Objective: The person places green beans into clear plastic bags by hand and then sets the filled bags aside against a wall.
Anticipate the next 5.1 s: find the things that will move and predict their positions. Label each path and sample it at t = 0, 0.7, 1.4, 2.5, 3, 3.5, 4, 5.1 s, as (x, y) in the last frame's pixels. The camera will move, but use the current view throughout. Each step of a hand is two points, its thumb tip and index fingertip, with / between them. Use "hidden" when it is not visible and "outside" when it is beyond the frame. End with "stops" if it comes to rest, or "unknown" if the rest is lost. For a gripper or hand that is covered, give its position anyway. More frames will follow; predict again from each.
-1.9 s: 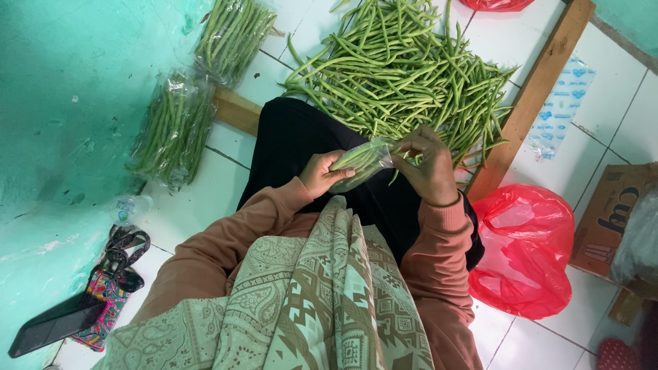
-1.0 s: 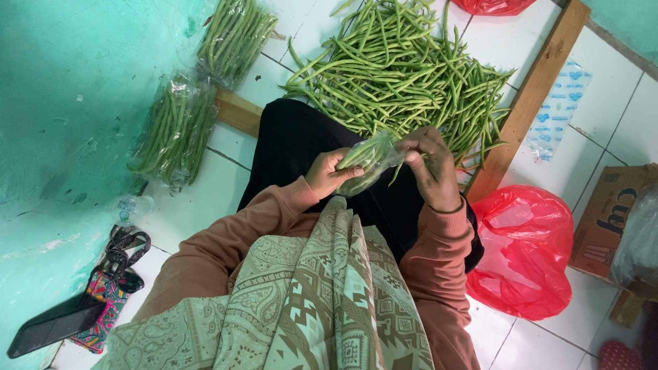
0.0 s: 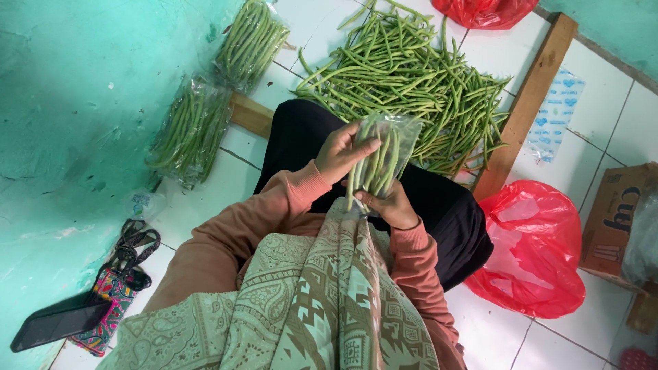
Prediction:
clear plastic bag of green beans: (378, 161) (370, 193) (384, 170) (363, 129) (376, 146) (377, 160) (381, 162) (381, 166)
single long green bean: hidden hidden hidden hidden (505, 135) (465, 134) (482, 138) (439, 142)
left hand: (373, 144)/(377, 131) (366, 141)/(376, 143) (369, 157)/(376, 138) (383, 154)/(376, 140) (375, 172)/(373, 157) (373, 181)/(376, 163) (373, 184)/(377, 166) (374, 171)/(372, 173)
right hand: (346, 196)/(351, 169) (344, 228)/(350, 230) (362, 199)/(357, 186) (422, 138)/(423, 134) (550, 142)/(551, 135) (488, 138)/(484, 135) (518, 149)/(513, 150) (486, 145)/(478, 148)

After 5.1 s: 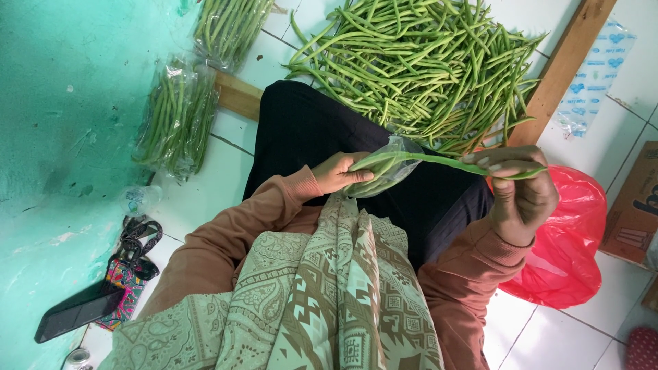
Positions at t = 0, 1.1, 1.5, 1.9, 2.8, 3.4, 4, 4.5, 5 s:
clear plastic bag of green beans: (380, 170) (380, 167) (376, 165) (373, 147) (400, 144) (401, 147) (399, 143) (409, 144) (420, 129)
single long green bean: (444, 161) (398, 153) hidden hidden hidden hidden hidden hidden hidden
left hand: (372, 176)/(371, 176) (373, 170)/(384, 162) (370, 164)/(379, 158) (373, 150)/(380, 140) (407, 121)/(399, 117) (411, 88)/(401, 94) (417, 83)/(406, 88) (422, 132)/(410, 127) (422, 150)/(414, 135)
right hand: (502, 172)/(492, 171) (419, 154)/(434, 137) (404, 148)/(414, 145) (430, 136)/(435, 118) (383, 167)/(384, 157) (386, 179)/(386, 175) (386, 175)/(383, 163) (388, 169)/(387, 159) (396, 161)/(429, 132)

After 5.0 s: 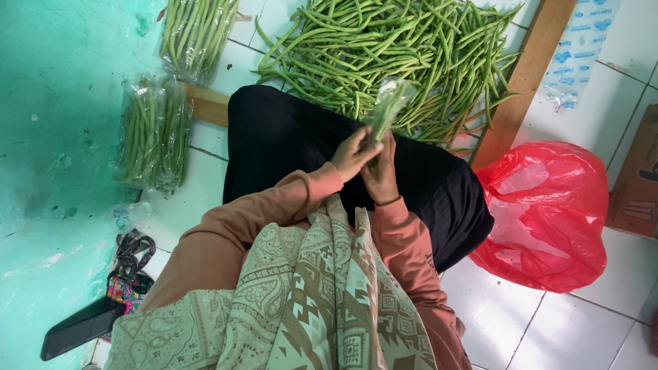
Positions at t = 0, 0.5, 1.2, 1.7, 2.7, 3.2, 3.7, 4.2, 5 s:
clear plastic bag of green beans: (382, 120) (366, 142) (341, 148) (289, 117) (157, 137) (132, 137) (143, 131) (140, 135) (157, 134)
left hand: (387, 142)/(381, 127) (367, 152)/(365, 131) (328, 158)/(325, 136) (254, 151)/(255, 130) (173, 157)/(151, 138) (150, 155)/(126, 137) (135, 159)/(114, 139) (149, 164)/(116, 149) (173, 165)/(142, 140)
right hand: (362, 155)/(390, 123) (370, 148)/(377, 139) (331, 160)/(338, 141) (280, 121)/(290, 103) (169, 149)/(177, 128) (146, 154)/(138, 134) (187, 159)/(169, 147) (165, 166)/(145, 152) (180, 159)/(183, 139)

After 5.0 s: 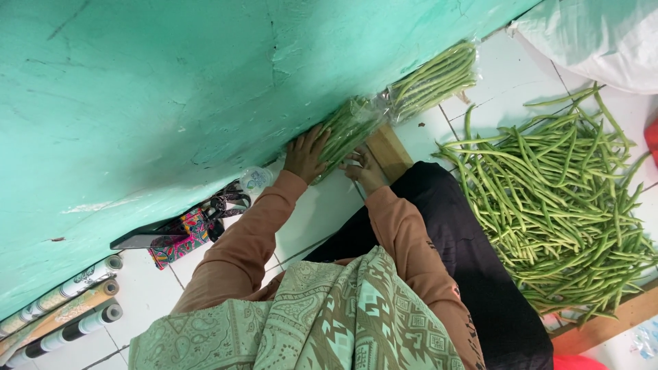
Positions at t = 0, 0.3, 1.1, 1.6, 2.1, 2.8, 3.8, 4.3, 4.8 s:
pile of loose green beans: (550, 206) (550, 206) (550, 206) (550, 206) (550, 206) (549, 214) (539, 212) (537, 213) (543, 220)
left hand: (326, 161)/(329, 131) (326, 163)/(333, 135) (403, 228)/(402, 187) (464, 264)/(493, 247) (445, 273)/(443, 253) (554, 180)/(560, 151) (547, 193)/(561, 141) (539, 189)/(554, 142) (556, 193)/(569, 159)
right hand: (344, 167)/(352, 148) (345, 172)/(356, 154) (399, 214)/(400, 192) (485, 296)/(519, 290) (446, 276)/(443, 276) (541, 258)/(548, 244) (599, 117)/(631, 108) (550, 117)/(569, 107) (582, 148)/(590, 151)

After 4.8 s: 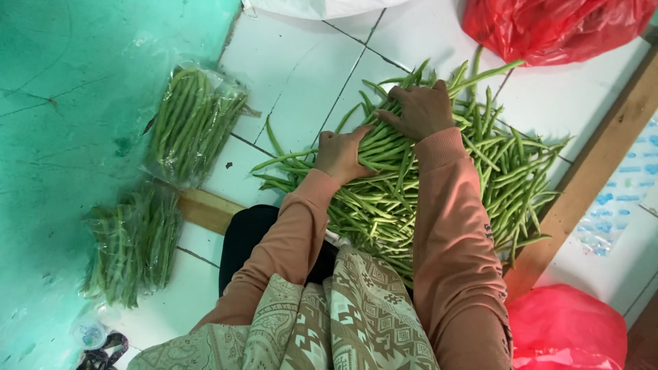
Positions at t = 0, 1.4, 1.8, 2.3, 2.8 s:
pile of loose green beans: (425, 173) (429, 182) (430, 182) (433, 188) (419, 170)
left hand: (378, 173)/(371, 127) (460, 252)/(473, 237) (438, 219)/(451, 199) (374, 183)/(365, 149) (340, 161)/(316, 135)
right hand: (375, 109)/(394, 100) (470, 255)/(505, 251) (443, 249)/(499, 236) (495, 254)/(563, 261) (496, 235)/(525, 239)

